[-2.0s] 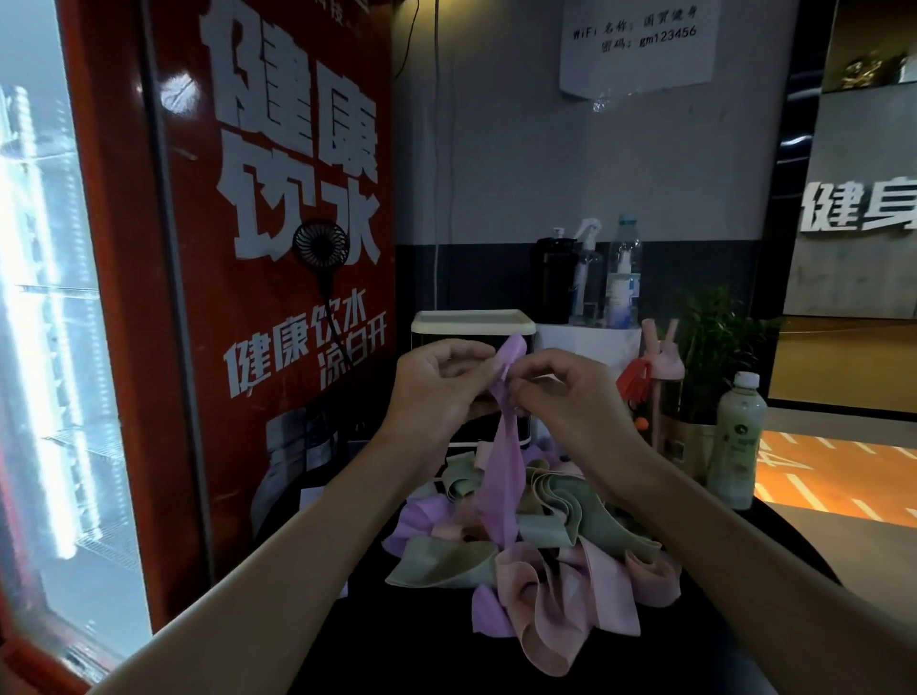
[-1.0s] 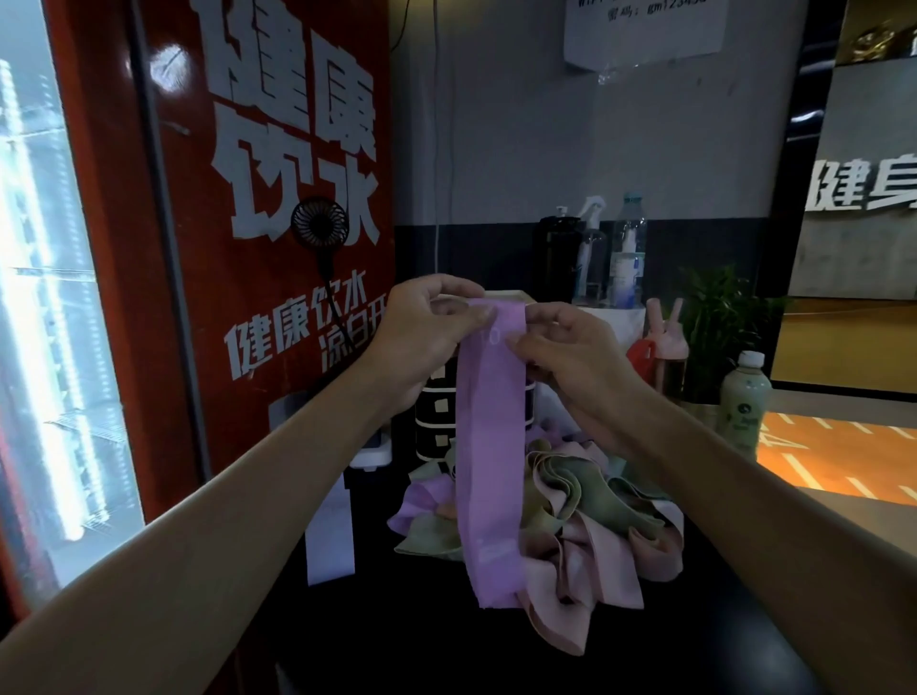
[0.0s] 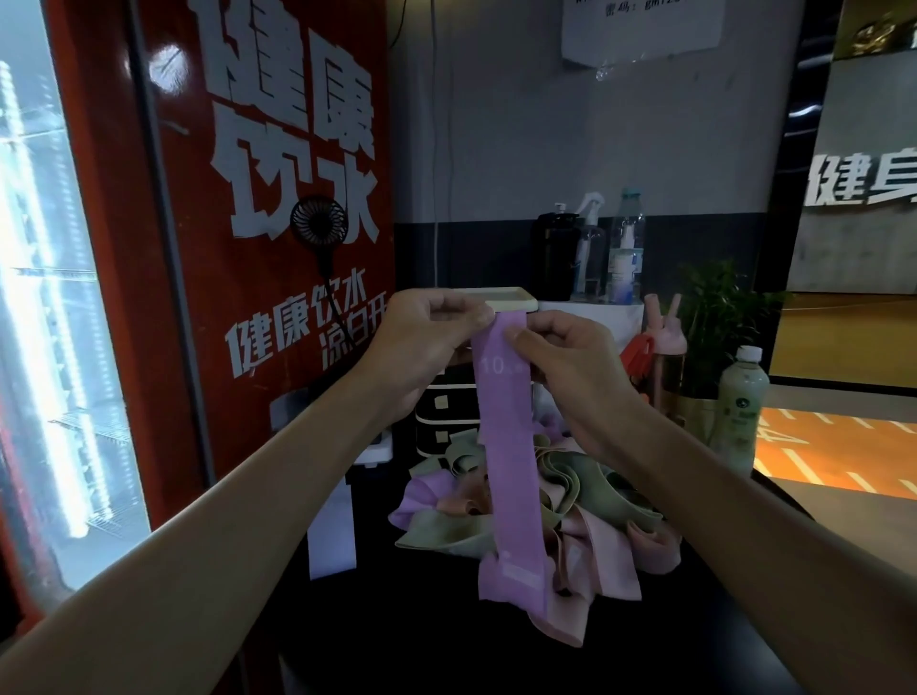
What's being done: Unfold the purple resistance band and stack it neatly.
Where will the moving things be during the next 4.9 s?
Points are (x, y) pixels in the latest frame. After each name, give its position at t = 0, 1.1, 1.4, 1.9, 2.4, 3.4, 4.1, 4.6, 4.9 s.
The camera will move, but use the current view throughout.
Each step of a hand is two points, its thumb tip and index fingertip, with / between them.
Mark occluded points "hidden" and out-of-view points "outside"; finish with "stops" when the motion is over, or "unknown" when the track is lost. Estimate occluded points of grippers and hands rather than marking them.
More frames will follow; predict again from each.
purple resistance band: (512, 461) (532, 599) (507, 650) (504, 598) (574, 640) outside stops
purple resistance band: (502, 580) (502, 580) (502, 580) (502, 580) (502, 580) (502, 580) (531, 562) (560, 477) (553, 465)
left hand: (487, 311)/(491, 310) (398, 493)/(398, 489) (384, 565)/(392, 560) (387, 554)/(393, 548) (411, 588)/(407, 576) (505, 602)/(509, 585) (510, 546)/(503, 556) (531, 381)/(529, 386) (542, 355)/(544, 362)
right hand: (513, 331)/(501, 326) (619, 644)/(597, 615) (583, 652)/(548, 597) (590, 577)/(553, 525) (665, 625)/(643, 588) (586, 607)/(566, 562) (599, 564)/(589, 559) (602, 441)/(604, 427) (563, 428)/(560, 424)

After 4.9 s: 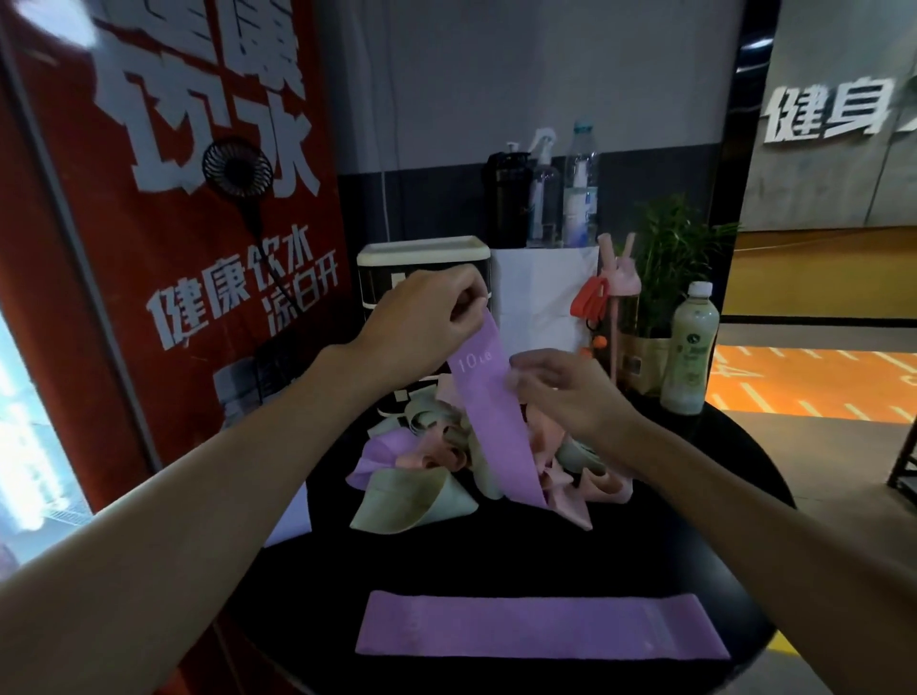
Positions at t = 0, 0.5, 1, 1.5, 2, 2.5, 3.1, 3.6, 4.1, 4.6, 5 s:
purple resistance band: (497, 413) (497, 407) (481, 436) (526, 565) (533, 623) stops
purple resistance band: (383, 454) (383, 454) (383, 454) (383, 454) (383, 454) (383, 454) (383, 454) (383, 454) (386, 451) (386, 451) (379, 421)
left hand: (481, 300)/(484, 308) (459, 279)/(461, 276) (395, 311)/(389, 312) (370, 490)/(360, 490) (379, 578)/(375, 584) (387, 586)/(378, 599) (405, 611)/(396, 599) (368, 525)/(371, 534) (380, 441)/(380, 438) (366, 456)/(375, 446) (371, 381)/(380, 375)
right hand: (508, 375)/(507, 371) (501, 384)/(498, 378) (542, 490)/(531, 472) (669, 569)/(661, 543) (684, 611)/(679, 591) (691, 623)/(682, 600) (677, 623)/(675, 620) (613, 533)/(613, 542) (420, 496)/(420, 455) (424, 505)/(425, 469) (408, 415)/(418, 397)

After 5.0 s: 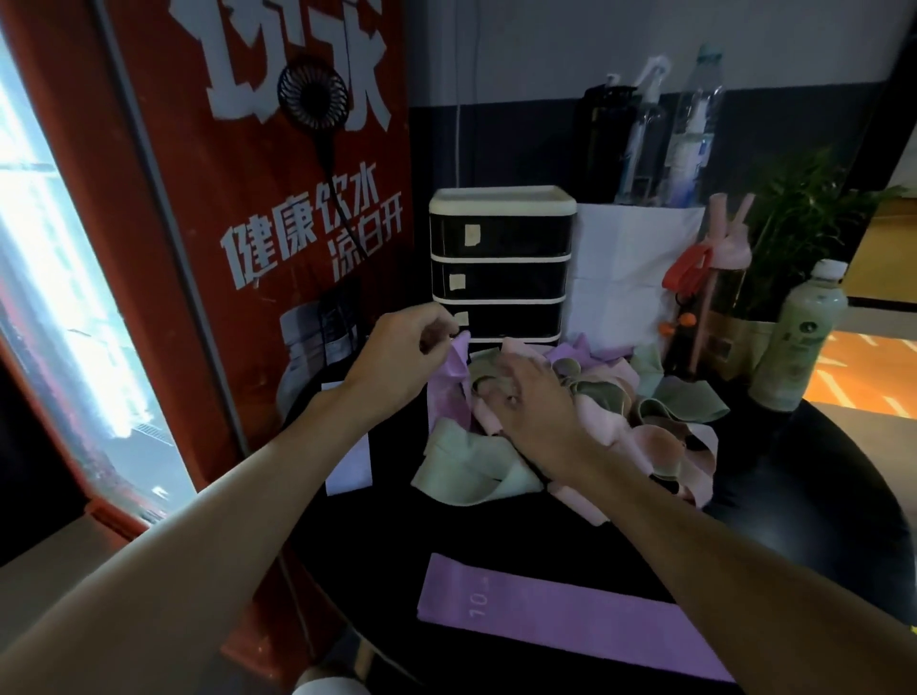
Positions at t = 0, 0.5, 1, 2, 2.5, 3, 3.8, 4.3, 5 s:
purple resistance band: (449, 387) (449, 368) (472, 330) (546, 346) (565, 356) (601, 378) (604, 574) (612, 629) (605, 627)
left hand: (443, 344)/(453, 338) (469, 271)/(476, 264) (495, 219)/(497, 202) (556, 223)/(558, 209) (574, 250)/(579, 248) (578, 397)/(593, 386) (460, 531)/(464, 499) (460, 550)/(466, 532) (458, 563)/(472, 550)
right hand: (479, 384)/(488, 364) (493, 299)/(493, 287) (505, 260)/(501, 259) (575, 199)/(563, 181) (578, 202)/(580, 203) (659, 226)/(671, 217) (785, 556)/(785, 555) (801, 634)/(788, 627) (775, 648)/(771, 639)

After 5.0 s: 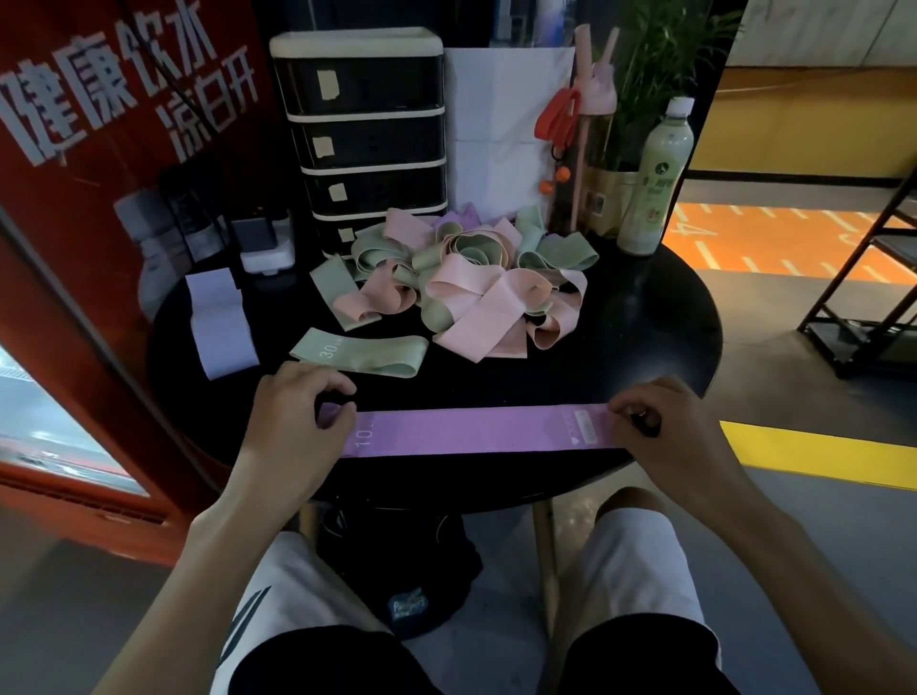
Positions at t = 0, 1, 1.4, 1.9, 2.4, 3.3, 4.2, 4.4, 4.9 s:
purple resistance band: (451, 221) (451, 221) (451, 221) (459, 223) (467, 190) (485, 178) (493, 178) (468, 210) (446, 214)
left hand: (349, 411)/(359, 396) (457, 266)/(453, 254) (448, 282)/(455, 273) (451, 280)/(455, 270) (449, 268)/(450, 252) outside/(482, 30) (460, 4)/(460, 51) (460, 13)/(468, 41) (362, 31)/(378, 59)
right hand: (611, 421)/(607, 414) (514, 241)/(506, 254) (461, 215)/(457, 211) (470, 236)/(477, 232) (477, 177)/(497, 175) (496, 73)/(444, 1) (472, 51)/(467, 27) (468, 77)/(463, 68) (470, 244)/(455, 239)

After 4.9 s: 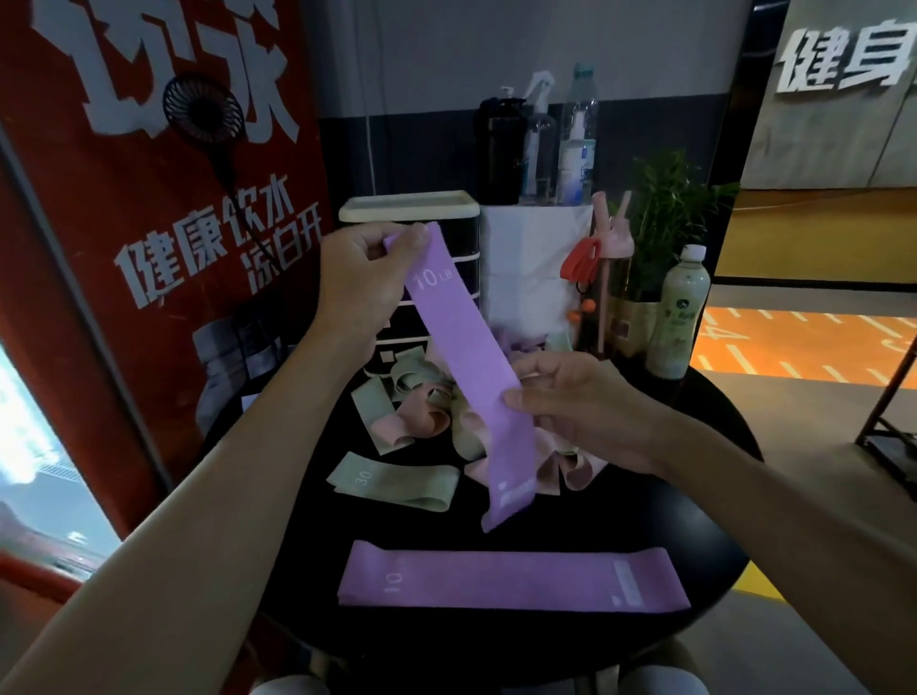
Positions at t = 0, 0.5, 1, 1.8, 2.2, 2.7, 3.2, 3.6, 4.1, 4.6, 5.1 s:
purple resistance band: (483, 373) (459, 435) (504, 540) (512, 580) (509, 585) (522, 574) stops
purple resistance band: (502, 345) (502, 345) (502, 345) (502, 345) (502, 345) (502, 345) (502, 345) (487, 348) (492, 340) (510, 324) (514, 279)
left hand: (418, 230)/(430, 249) (355, 322)/(365, 334) (349, 471)/(352, 483) (360, 548)/(361, 558) (361, 569)/(363, 546) (377, 515)/(382, 494) (504, 423)/(501, 399) (496, 430)/(497, 415) (493, 425)/(496, 414) (490, 421)/(493, 402) (496, 316)/(493, 295)
right hand: (504, 399)/(490, 389) (556, 502)/(539, 481) (655, 534)/(651, 511) (659, 557)/(658, 542) (660, 565)/(655, 556) (639, 513)/(637, 519) (528, 362)/(520, 368) (495, 343)/(496, 358) (496, 349)/(495, 364) (526, 301)/(513, 307) (554, 222)/(524, 214)

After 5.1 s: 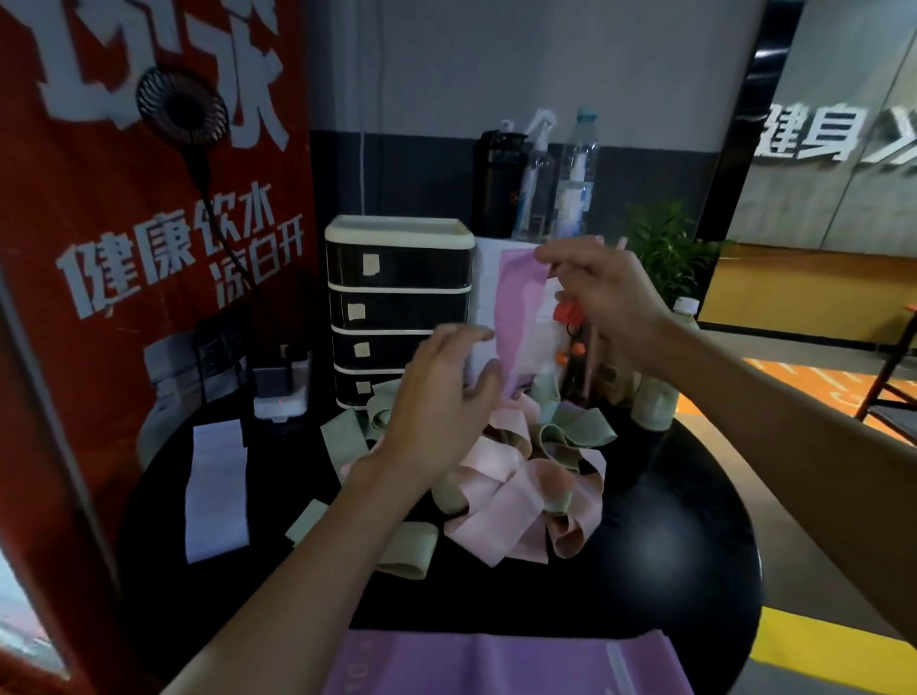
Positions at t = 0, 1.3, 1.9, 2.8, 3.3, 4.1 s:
purple resistance band: (514, 322) (477, 399) (490, 410) (495, 397) (466, 435) (495, 656)
left hand: (496, 362)/(492, 338) (489, 249)/(497, 232) (499, 265)/(490, 232) (504, 249)/(509, 245) (356, 294)/(364, 297) (318, 589)/(318, 600)
right hand: (562, 266)/(531, 255) (542, 259)/(536, 238) (528, 281)/(531, 235) (500, 324)/(508, 299) (519, 504)/(512, 435) (657, 616)/(660, 586)

